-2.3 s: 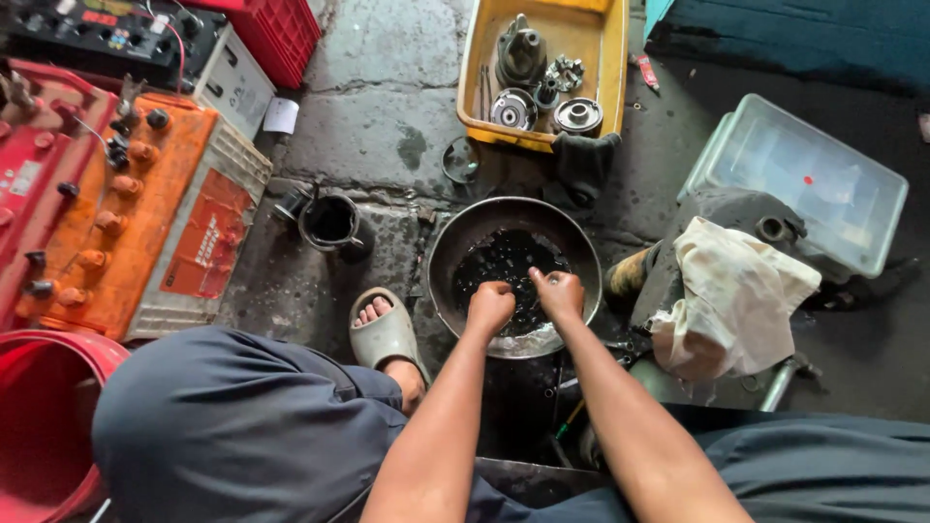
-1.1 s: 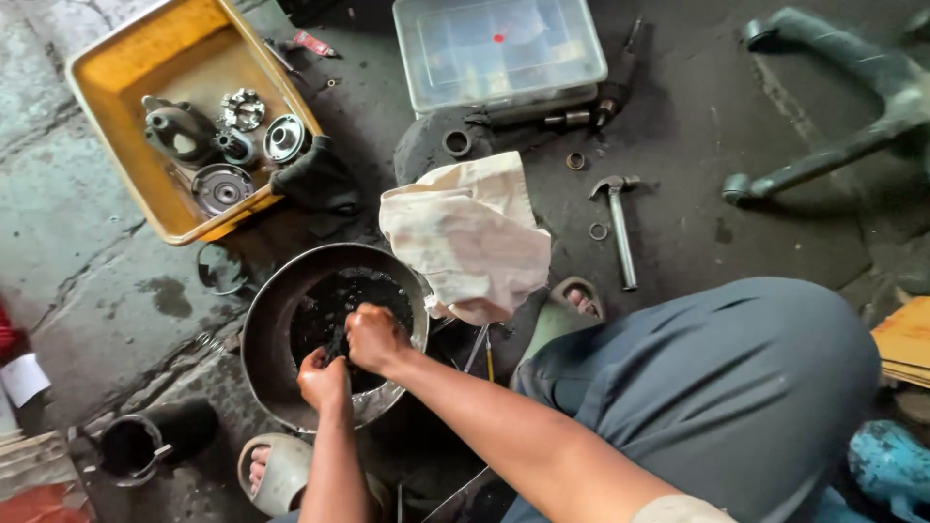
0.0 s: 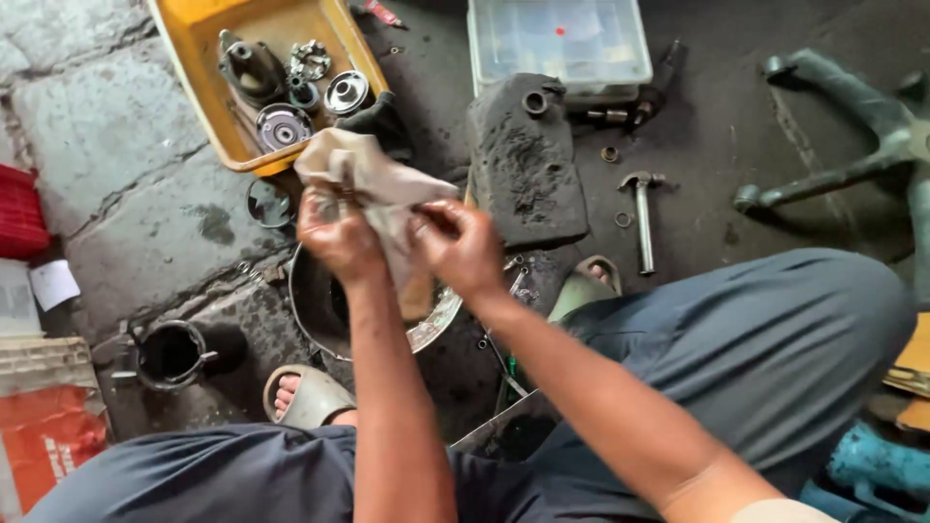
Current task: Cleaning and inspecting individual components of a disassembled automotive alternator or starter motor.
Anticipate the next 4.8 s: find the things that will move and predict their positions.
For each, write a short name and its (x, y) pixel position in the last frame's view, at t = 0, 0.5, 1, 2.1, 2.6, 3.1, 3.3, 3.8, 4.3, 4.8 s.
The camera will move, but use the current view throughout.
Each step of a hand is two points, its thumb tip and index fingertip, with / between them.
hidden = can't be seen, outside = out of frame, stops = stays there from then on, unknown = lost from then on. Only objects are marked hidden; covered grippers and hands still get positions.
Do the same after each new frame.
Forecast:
white cloth rag: (375, 189) (350, 245) (306, 295) (420, 230) (360, 267) (378, 241) (368, 227) (421, 252) (366, 275) (435, 275)
left hand: (359, 184)/(355, 169) (401, 250)/(368, 223) (356, 295)/(334, 250) (421, 292)/(422, 284) (409, 327)/(395, 299) (411, 331)/(412, 331) (380, 290)/(400, 266) (403, 274)/(395, 259) (405, 345)/(361, 312) (435, 320)/(405, 268)
right hand: (406, 224)/(409, 211) (372, 244)/(363, 251) (325, 294)/(309, 290) (406, 238)/(390, 236) (360, 294)/(346, 289) (377, 265)/(377, 277) (394, 254)/(375, 268) (402, 271)/(388, 285) (361, 323)/(362, 325) (411, 272)/(404, 303)

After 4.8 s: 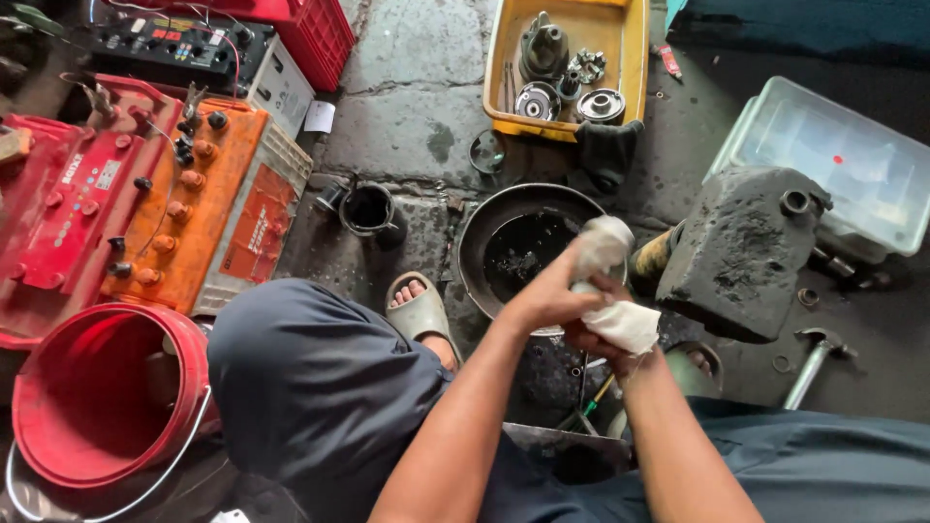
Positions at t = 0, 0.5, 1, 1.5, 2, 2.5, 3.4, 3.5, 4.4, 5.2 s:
white cloth rag: (610, 283) (551, 283) (514, 283) (557, 252) (509, 228) (385, 152) (380, 283) hidden hidden (425, 211)
round dark metal pan: (538, 259) (538, 259) (538, 259) (538, 259) (534, 271) (514, 251) (405, 84) (391, 78) (383, 84) (383, 84)
yellow plastic parts tray: (567, 58) (567, 58) (567, 58) (567, 58) (567, 58) (567, 58) (567, 58) (567, 58) (563, 58) (559, 112)
left hand: (611, 314)/(608, 260) (564, 269)/(549, 288) (491, 238)/(495, 249) (585, 275)/(565, 237) (541, 214)/(516, 215) (426, 156)/(377, 140) (414, 289)/(395, 290) unknown
right hand: (594, 268)/(572, 287) (573, 254)/(538, 270) (506, 282)/(514, 267) (595, 244)/(555, 249) (562, 331)/(558, 331) (548, 306)/(543, 304) (433, 140)/(429, 136) (422, 132)/(417, 128) (576, 108)/(565, 128) (560, 210)/(554, 222)

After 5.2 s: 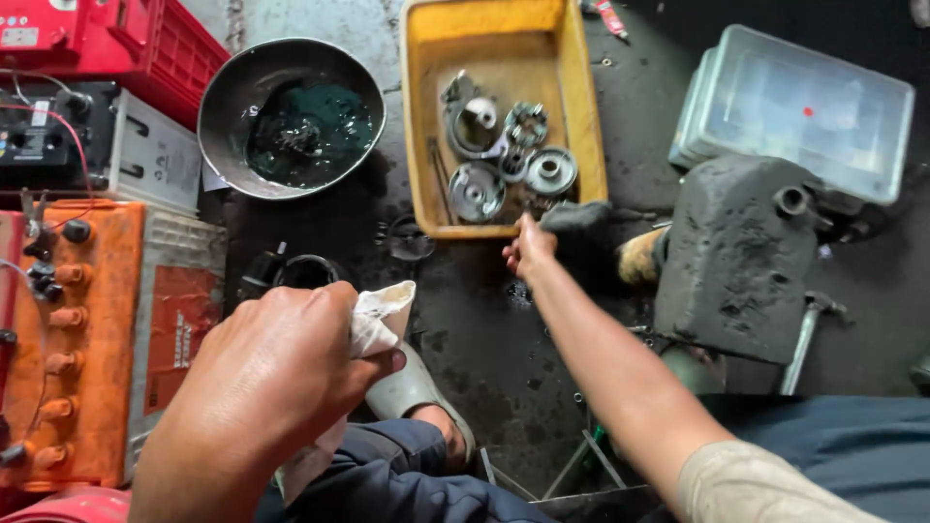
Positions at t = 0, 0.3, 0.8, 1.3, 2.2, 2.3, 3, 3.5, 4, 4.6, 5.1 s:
white cloth rag: (371, 327) (387, 355) (428, 396) (568, 412) (653, 310) (686, 298) outside (753, 261) (729, 325) (712, 328) (722, 264)
yellow plastic parts tray: (501, 116) (515, 199) (533, 282) stops
dark grey cloth: (578, 225) (578, 225) (589, 322) (677, 398) (927, 359) stops
starter drive pinion gear: (511, 164) (511, 164) (511, 164) hidden hidden hidden hidden (566, 286) (641, 256) (547, 257) (550, 251)
left hand: (387, 358)/(333, 341) (404, 391)/(347, 365) (446, 443)/(398, 400) (542, 455)/(508, 418) (675, 283)/(644, 285) (675, 255)/(719, 312) (507, 291)/(506, 288) (590, 313)/(577, 281) (722, 314)/(687, 258) (602, 256)/(572, 289) (586, 242)/(554, 273)
right hand: (521, 217)/(517, 231) (527, 298)/(525, 312) (589, 319)/(588, 341) (720, 403)/(735, 422) (738, 358)/(728, 285) (683, 341)/(682, 261) (865, 287)/(897, 264) (777, 224)/(740, 219) (767, 197)/(686, 239) (741, 462)/(671, 275) (725, 280)/(696, 271)

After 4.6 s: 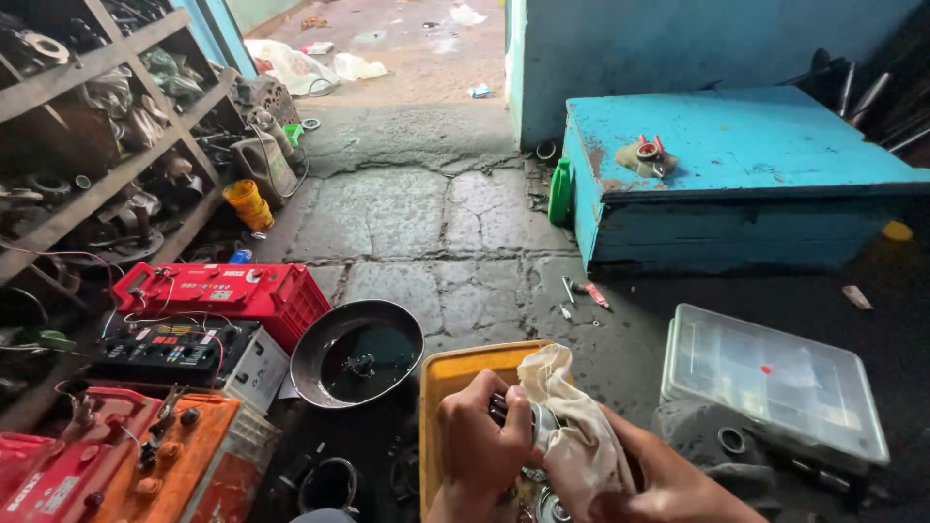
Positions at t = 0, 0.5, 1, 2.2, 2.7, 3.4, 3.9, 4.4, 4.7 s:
white cloth rag: (574, 429) (639, 431) (664, 430) (609, 504) (603, 481) (611, 424) (607, 439) (653, 428) (594, 406)
starter drive pinion gear: (529, 423) (524, 420) (536, 428) (542, 471) (547, 465) (531, 459) (550, 469) (592, 420) (539, 416)
left hand: (520, 389)/(511, 409) (503, 375)/(496, 393) (511, 380)/(507, 395) (536, 417)/(536, 434) (532, 406)/(527, 420) (510, 402)/(516, 425) (537, 413)/(551, 425) (555, 379)/(557, 404) (536, 376)/(553, 384)
right hand: (592, 505)/(559, 404) (639, 440)/(627, 437) (658, 401)/(648, 374) (602, 494)/(599, 476) (582, 491)/(568, 461) (642, 414)/(627, 421) (620, 410)/(608, 447) (592, 455)/(583, 443) (647, 452)/(591, 446)

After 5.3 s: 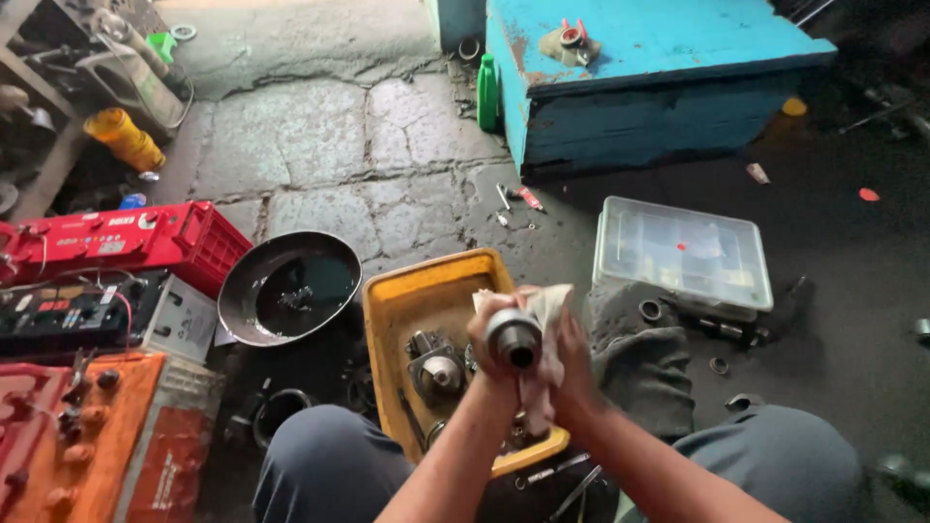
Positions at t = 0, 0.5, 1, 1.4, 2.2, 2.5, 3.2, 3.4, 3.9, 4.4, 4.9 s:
white cloth rag: (541, 334) (564, 347) (523, 348) (530, 358) (542, 341) (541, 339) (541, 340) (540, 340) (540, 340) (541, 339) (570, 319)
starter drive pinion gear: (513, 338) (555, 376) (500, 339) (504, 358) (527, 372) (527, 375) (527, 376) (526, 377) (527, 376) (528, 376) (513, 362)
left hand: (499, 300)/(512, 305) (540, 329)/(554, 337) (481, 309)/(489, 315) (485, 320)/(497, 324) (504, 325)/(516, 338) (503, 326)/(519, 344) (504, 325)/(519, 341) (503, 326)/(518, 342) (504, 326)/(519, 343) (513, 333)/(520, 342) (492, 313)/(501, 327)
right hand: (541, 319)/(544, 301) (548, 310)/(534, 306) (537, 328)/(498, 330) (528, 323)/(505, 334) (525, 312)/(513, 332) (531, 312)/(515, 327) (530, 314)/(514, 330) (530, 314)/(513, 331) (530, 314)/(516, 327) (532, 314)/(519, 323) (594, 279)/(574, 269)

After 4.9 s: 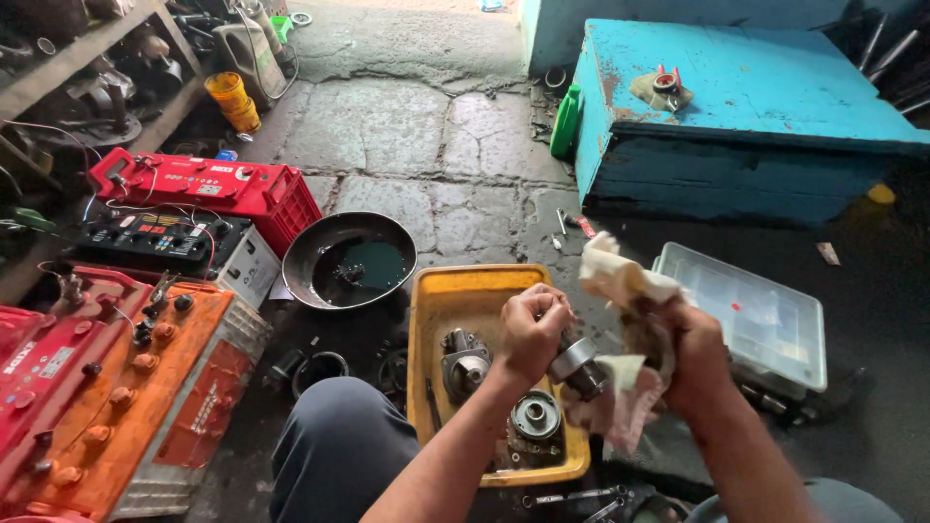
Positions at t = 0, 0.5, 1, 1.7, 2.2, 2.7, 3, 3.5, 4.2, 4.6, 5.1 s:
white cloth rag: (632, 334) (575, 388) (664, 329) (586, 372) (583, 390) (580, 403) (582, 399) (622, 366) (626, 369) (623, 427) (584, 394)
starter drive pinion gear: (573, 359) (558, 338) (560, 352) (558, 338) (558, 338) (574, 348) (576, 345) (561, 377) (542, 384) (543, 382) (549, 363)
left hand: (563, 309)/(567, 324) (558, 302)/(552, 314) (520, 294)/(572, 319) (524, 288)/(564, 328) (540, 292)/(560, 332) (561, 296)/(572, 339) (561, 299)/(572, 339) (525, 310)/(585, 349) (489, 319)/(579, 366) (491, 329)/(577, 372) (514, 328)/(563, 347)
right hand: (666, 301)/(646, 288) (556, 360)/(554, 359) (715, 284)/(661, 283) (577, 342)/(571, 348) (572, 363)/(563, 345) (585, 359)/(578, 345) (583, 362)/(573, 345) (577, 404)/(574, 380) (597, 384)/(599, 378) (629, 376)/(620, 366) (571, 413)/(570, 387)

